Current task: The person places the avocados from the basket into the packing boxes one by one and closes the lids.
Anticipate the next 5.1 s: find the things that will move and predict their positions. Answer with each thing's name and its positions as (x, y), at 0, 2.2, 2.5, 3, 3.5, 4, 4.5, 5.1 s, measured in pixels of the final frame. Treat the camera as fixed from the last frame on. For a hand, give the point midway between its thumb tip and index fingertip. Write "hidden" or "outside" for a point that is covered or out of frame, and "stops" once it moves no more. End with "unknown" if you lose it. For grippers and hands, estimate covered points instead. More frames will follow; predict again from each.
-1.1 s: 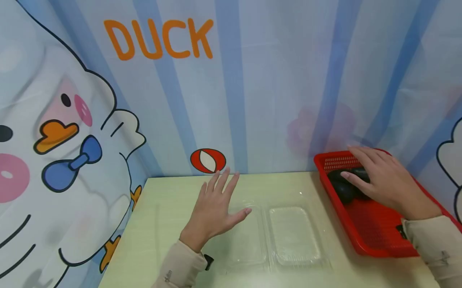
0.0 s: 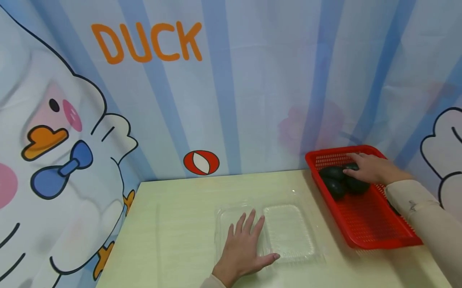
dark green avocado: (357, 185) (356, 186) (356, 186) (356, 173) (356, 167) (355, 163) (346, 163) (330, 171)
right hand: (335, 162) (342, 183) (343, 182) (345, 174) (344, 165) (343, 161) (333, 162) (318, 169)

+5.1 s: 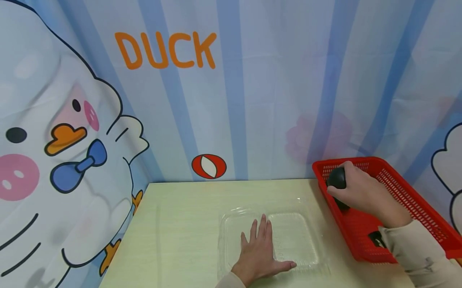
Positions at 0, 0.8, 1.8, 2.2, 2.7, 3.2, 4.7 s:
dark green avocado: (337, 179) (323, 192) (304, 212) (298, 220) (294, 227) (290, 236) (295, 252)
right hand: (325, 177) (311, 189) (294, 208) (290, 215) (286, 222) (283, 231) (281, 228)

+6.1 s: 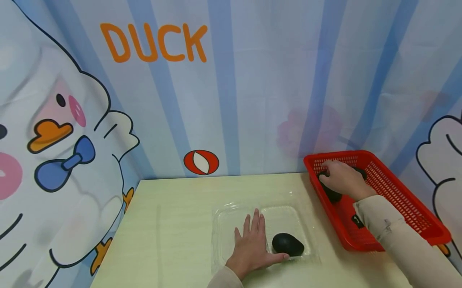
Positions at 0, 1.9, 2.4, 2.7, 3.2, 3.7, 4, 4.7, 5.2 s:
dark green avocado: (332, 193) hidden hidden hidden (333, 185) (332, 181) (327, 182) (305, 197) (296, 208)

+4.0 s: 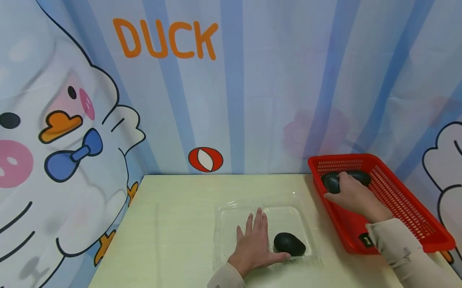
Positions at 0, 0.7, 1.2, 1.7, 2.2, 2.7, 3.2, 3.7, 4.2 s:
dark green avocado: (332, 184) (309, 199) (300, 209) (296, 215) (294, 220) (293, 225) (292, 227) (297, 231) (300, 233)
right hand: (323, 183) (300, 198) (292, 207) (290, 213) (288, 217) (286, 218) (285, 216) (290, 209) (308, 187)

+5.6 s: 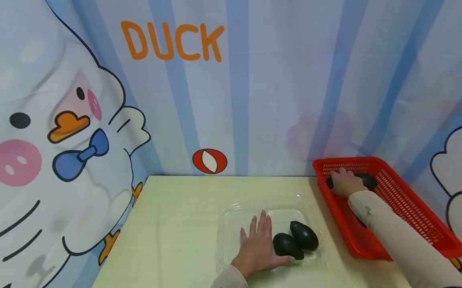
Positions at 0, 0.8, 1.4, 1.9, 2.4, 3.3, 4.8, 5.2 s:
dark green avocado: (332, 182) (334, 185) (335, 188) (336, 188) (337, 187) (339, 186) (286, 212) (282, 213)
right hand: (320, 178) (327, 183) (324, 187) unknown

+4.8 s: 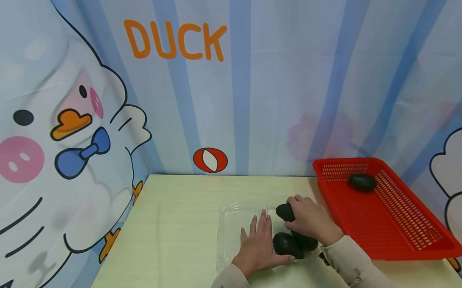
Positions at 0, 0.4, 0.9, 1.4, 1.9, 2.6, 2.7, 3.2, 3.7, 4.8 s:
dark green avocado: (286, 212) (282, 212) (282, 213) (278, 217) (283, 219) stops
right hand: (282, 209) (278, 210) (278, 210) (276, 212) (280, 209) (308, 186) (314, 183) (331, 177) (343, 169) (349, 176)

